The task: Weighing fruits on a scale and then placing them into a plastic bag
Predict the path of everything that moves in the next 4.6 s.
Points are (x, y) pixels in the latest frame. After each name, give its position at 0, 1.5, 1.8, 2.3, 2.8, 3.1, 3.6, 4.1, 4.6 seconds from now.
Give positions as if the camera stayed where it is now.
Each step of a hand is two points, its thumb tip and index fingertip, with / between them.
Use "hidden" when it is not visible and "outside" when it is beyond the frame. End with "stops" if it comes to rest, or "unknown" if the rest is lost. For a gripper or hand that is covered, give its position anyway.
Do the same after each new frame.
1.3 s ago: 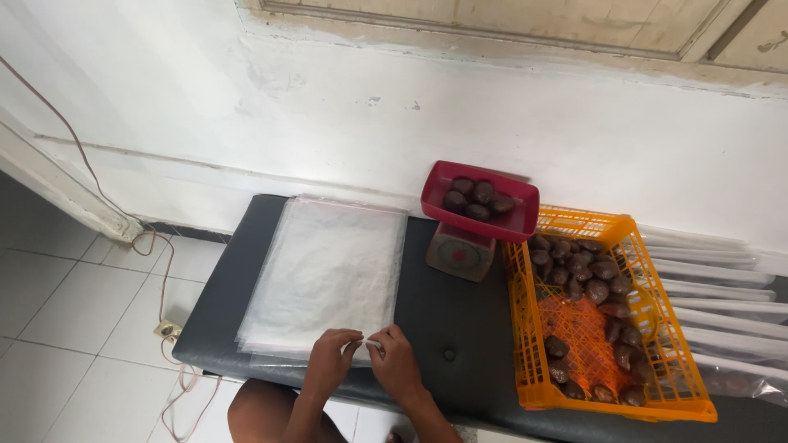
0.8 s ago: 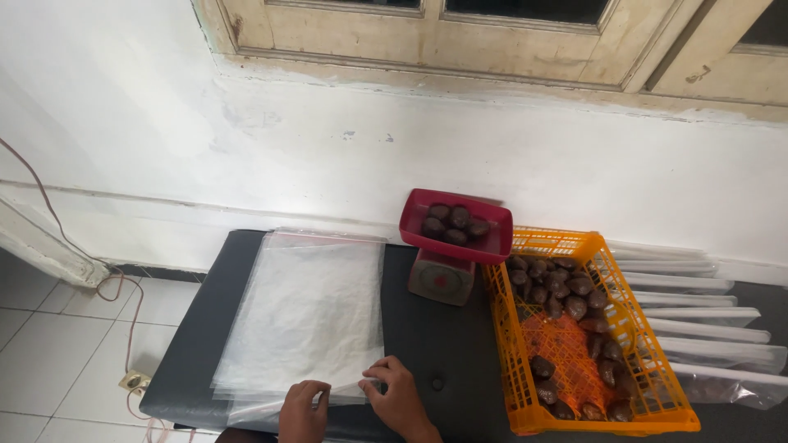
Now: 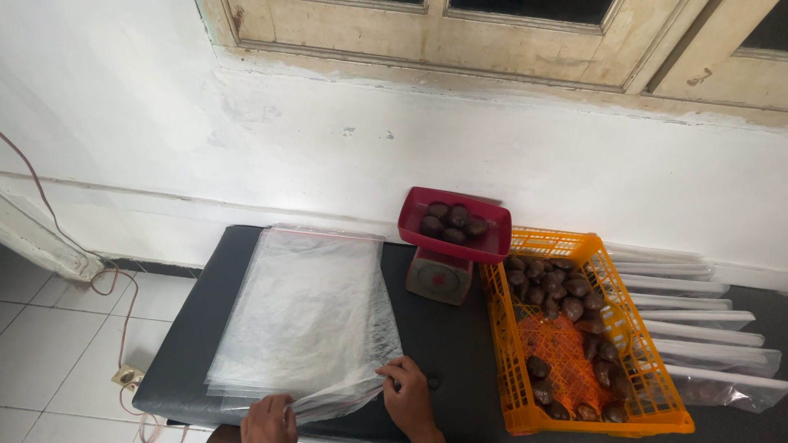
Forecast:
clear plastic zip bag: (323, 335) (351, 326) (367, 339) (373, 334) (375, 329) (377, 326) (368, 330) (366, 329) (377, 329)
left hand: (288, 410)/(291, 399) (306, 359)/(309, 355) (300, 380)/(285, 399) (317, 374)/(313, 357) (304, 363)/(303, 340) (299, 359)/(300, 345) (298, 364)/(296, 356) (289, 360)/(284, 364) (306, 358)/(304, 349)
right hand: (384, 373)/(374, 367) (422, 336)/(421, 322) (449, 346)/(442, 341) (449, 345)/(459, 333) (457, 337)/(458, 326) (464, 331)/(463, 326) (455, 333)/(452, 326) (452, 330)/(453, 334) (457, 334)/(459, 326)

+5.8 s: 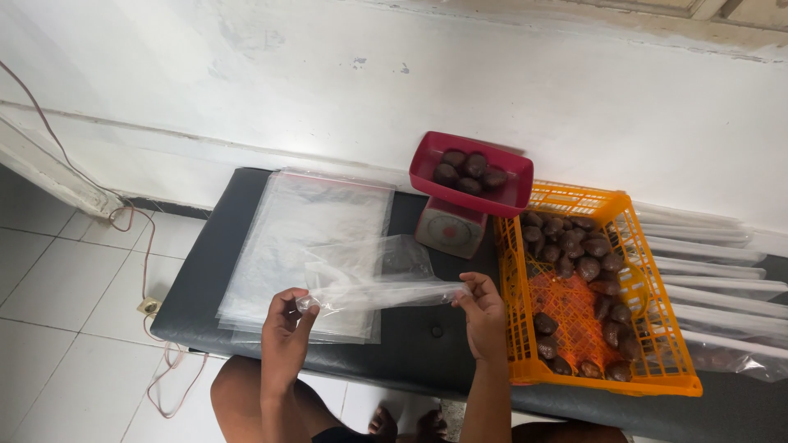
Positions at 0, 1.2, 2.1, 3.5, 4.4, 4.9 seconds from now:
left hand: (314, 307)/(308, 295) (300, 298)/(287, 300) (289, 309)/(286, 285) (284, 305)/(282, 298) (307, 322)/(293, 334) (306, 318)/(300, 294)
right hand: (459, 291)/(461, 278) (455, 284)/(450, 271) (446, 286)/(445, 276) (443, 285)/(442, 279) (455, 294)/(453, 293) (460, 307)/(465, 280)

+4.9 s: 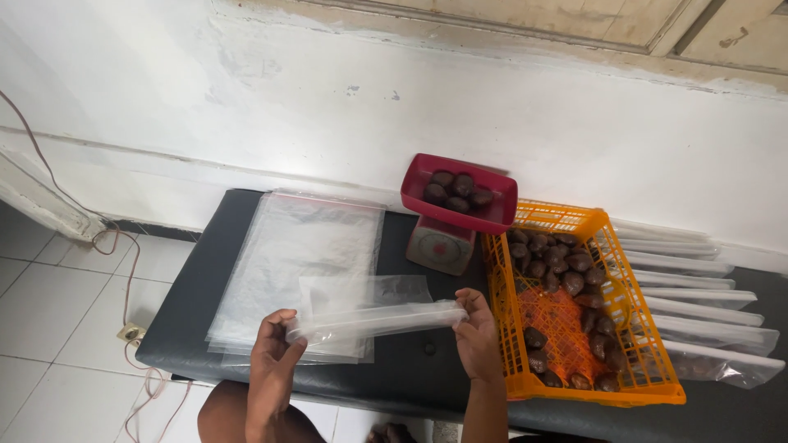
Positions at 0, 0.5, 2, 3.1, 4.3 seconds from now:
clear plastic zip bag: (369, 313) (362, 304) (366, 296) (378, 326) (373, 305)
left hand: (302, 339)/(296, 314) (280, 330)/(276, 315) (299, 324)/(299, 315) (291, 352)/(290, 361) (293, 323)/(289, 317)
right hand: (454, 324)/(458, 298) (450, 305)/(450, 295) (450, 299)/(452, 290) (459, 320)/(465, 318) (451, 299)/(457, 296)

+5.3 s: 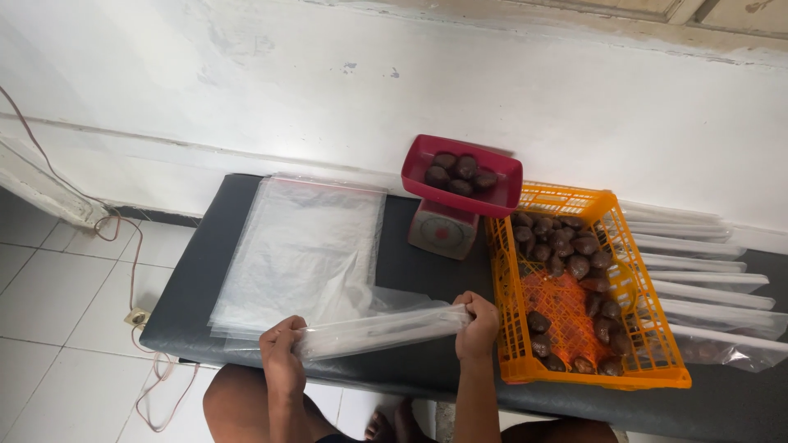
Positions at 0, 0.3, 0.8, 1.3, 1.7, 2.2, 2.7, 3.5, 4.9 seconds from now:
clear plastic zip bag: (379, 322) (376, 301) (391, 273) (381, 274) (381, 281) (385, 311) (387, 285) (397, 292) (393, 320)
left hand: (301, 335)/(287, 351) (310, 319)/(306, 311) (300, 318)/(306, 297) (313, 316)/(306, 310) (316, 318)/(306, 311) (301, 335)/(300, 325) (312, 312)/(310, 298) (313, 309)/(314, 297) (316, 334)/(305, 350)
right hand: (467, 305)/(473, 321) (454, 306)/(455, 293) (478, 292)/(473, 277) (452, 297)/(452, 292) (445, 295)/(454, 284) (461, 311)/(466, 302) (468, 291)/(463, 282) (483, 291)/(484, 289) (478, 311)/(483, 308)

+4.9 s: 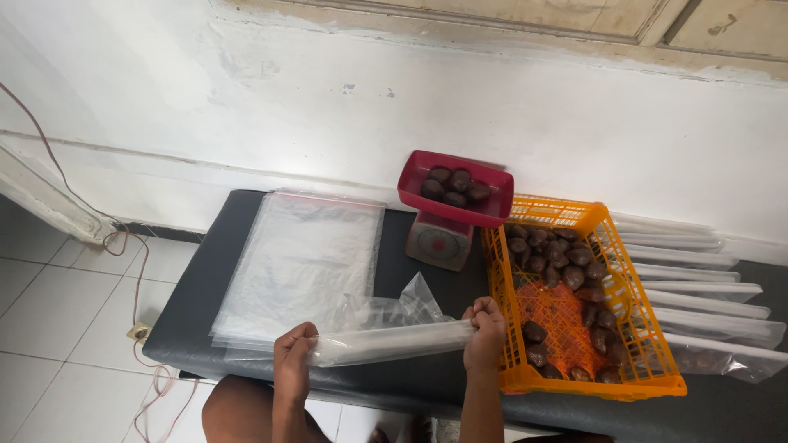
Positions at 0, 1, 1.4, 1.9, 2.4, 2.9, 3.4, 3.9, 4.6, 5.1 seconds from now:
clear plastic zip bag: (389, 327) (377, 299) (390, 303) (371, 299) (375, 297) (382, 293) (388, 294) (386, 300) stops
left hand: (313, 341)/(302, 356) (303, 324)/(299, 307) (312, 335)/(323, 315) (289, 332)/(290, 312) (290, 337)/(288, 302) (296, 338)/(295, 296) (301, 345)/(298, 297) (296, 349)/(292, 304) (293, 344)/(290, 308) (291, 334)/(288, 309)
right hand: (473, 319)/(478, 316) (440, 321)/(443, 297) (460, 317)/(460, 295) (453, 310)/(439, 293) (463, 295)/(470, 296) (472, 301)/(480, 299) (479, 303)/(487, 300) (478, 305)/(489, 308) stops

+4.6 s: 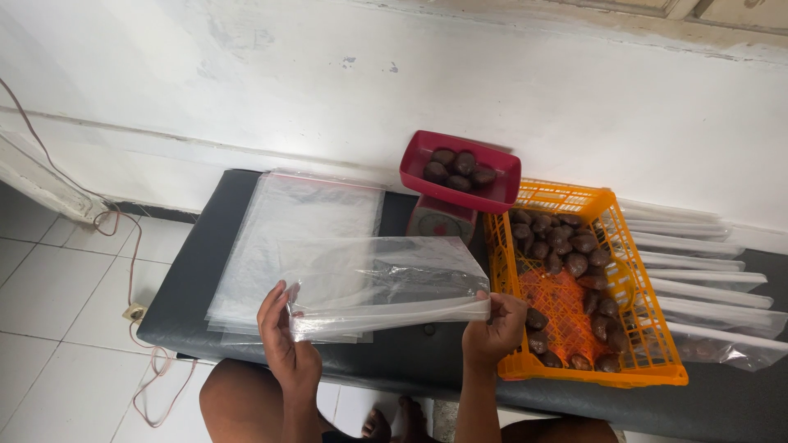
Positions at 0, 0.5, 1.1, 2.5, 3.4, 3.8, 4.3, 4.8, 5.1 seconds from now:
clear plastic zip bag: (384, 287) (383, 285) (378, 286) (384, 290) (384, 290) (387, 297) (389, 315) (389, 312) (391, 303)
left hand: (291, 332)/(288, 296) (289, 322)/(286, 296) (314, 313)/(306, 317) (324, 311)/(328, 307) (324, 312)/(328, 308) (332, 321)/(331, 324) (310, 325)/(304, 336) (305, 328)/(310, 299) (315, 313)/(312, 300)
right hand: (482, 294)/(491, 298) (481, 294)/(491, 298) (449, 300)/(454, 299) (442, 296)/(440, 286) (445, 297)/(442, 288) (446, 297)/(441, 290) (466, 306)/(470, 317) (481, 309)/(467, 293) (458, 307)/(463, 288)

